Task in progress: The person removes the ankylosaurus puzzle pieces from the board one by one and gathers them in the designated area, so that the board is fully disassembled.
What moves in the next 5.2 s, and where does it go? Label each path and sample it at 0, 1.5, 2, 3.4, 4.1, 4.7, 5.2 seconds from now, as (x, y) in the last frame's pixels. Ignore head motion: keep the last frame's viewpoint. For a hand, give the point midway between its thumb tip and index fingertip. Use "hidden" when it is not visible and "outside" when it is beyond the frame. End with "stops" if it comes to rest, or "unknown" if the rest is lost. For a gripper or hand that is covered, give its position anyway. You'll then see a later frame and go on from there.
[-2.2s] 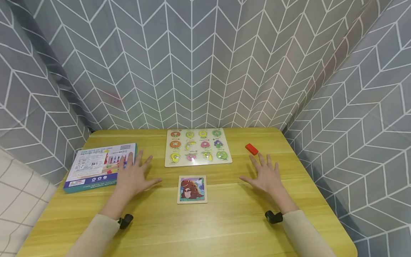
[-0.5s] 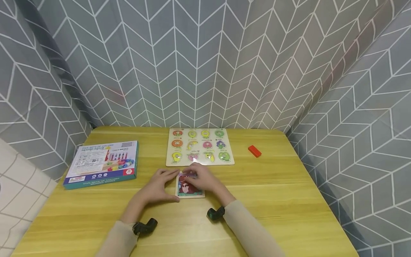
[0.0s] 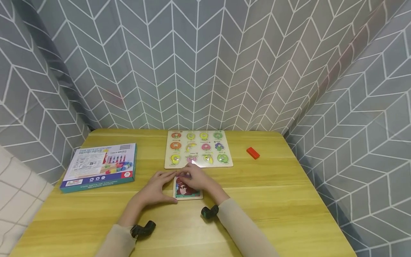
purple and brown corner jigsaw piece: (180, 179) (180, 178) (180, 178) (207, 176) (207, 177) hidden hidden
right hand: (176, 178) (175, 179) (176, 179) (205, 175) (206, 174) (191, 167) (181, 176)

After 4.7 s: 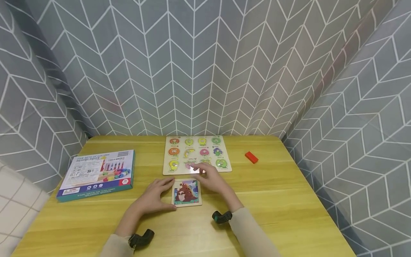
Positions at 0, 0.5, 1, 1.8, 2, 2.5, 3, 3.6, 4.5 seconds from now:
pink and brown edge jigsaw piece: (187, 185) (187, 185) (186, 185) (186, 183) (186, 183) (188, 184) (188, 183) (206, 177) (219, 179)
right hand: (189, 172) (179, 182) (181, 185) (182, 184) (182, 185) (182, 186) (183, 185) (203, 179) (217, 181)

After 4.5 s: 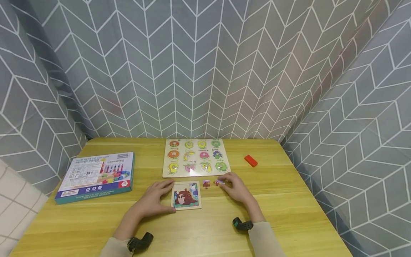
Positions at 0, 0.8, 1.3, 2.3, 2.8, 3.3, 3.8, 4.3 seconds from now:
right hand: (217, 183) (217, 183) (217, 176) (187, 192) stops

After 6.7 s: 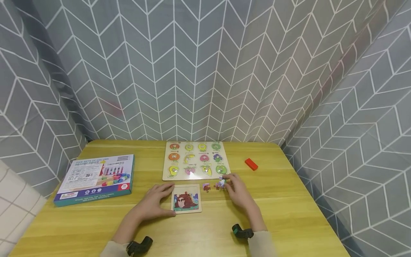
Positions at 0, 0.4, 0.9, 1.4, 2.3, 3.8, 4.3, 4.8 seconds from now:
blue and white corner jigsaw piece: (222, 182) (233, 186) (233, 186) (232, 186) hidden (233, 184) stops
right hand: (221, 182) (232, 186) (231, 186) (231, 185) (213, 178) (176, 197) stops

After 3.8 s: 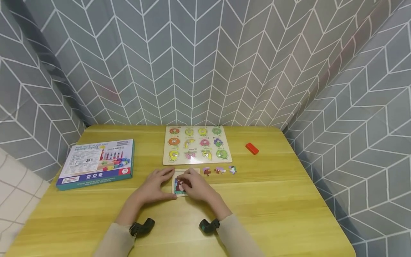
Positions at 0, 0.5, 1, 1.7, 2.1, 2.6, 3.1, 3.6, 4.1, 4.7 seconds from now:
dinosaur face jigsaw piece: (179, 183) (179, 182) (180, 183) (180, 182) (180, 180) (208, 177) (209, 183) stops
right hand: (177, 182) (177, 183) (176, 183) (177, 182) (178, 179) (206, 176) (207, 182) (209, 173) (205, 171) (198, 172)

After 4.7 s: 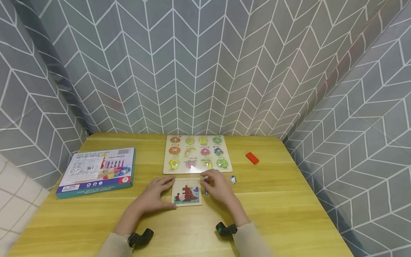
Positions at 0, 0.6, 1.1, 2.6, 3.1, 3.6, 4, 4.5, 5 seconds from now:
brown center jigsaw piece: (187, 191) (187, 191) (187, 191) (191, 190) (189, 190) (191, 189) (190, 189) (210, 183) (222, 190)
right hand: (198, 180) (186, 188) (186, 189) (185, 190) (184, 190) (184, 189) (185, 189) (207, 182) (221, 190)

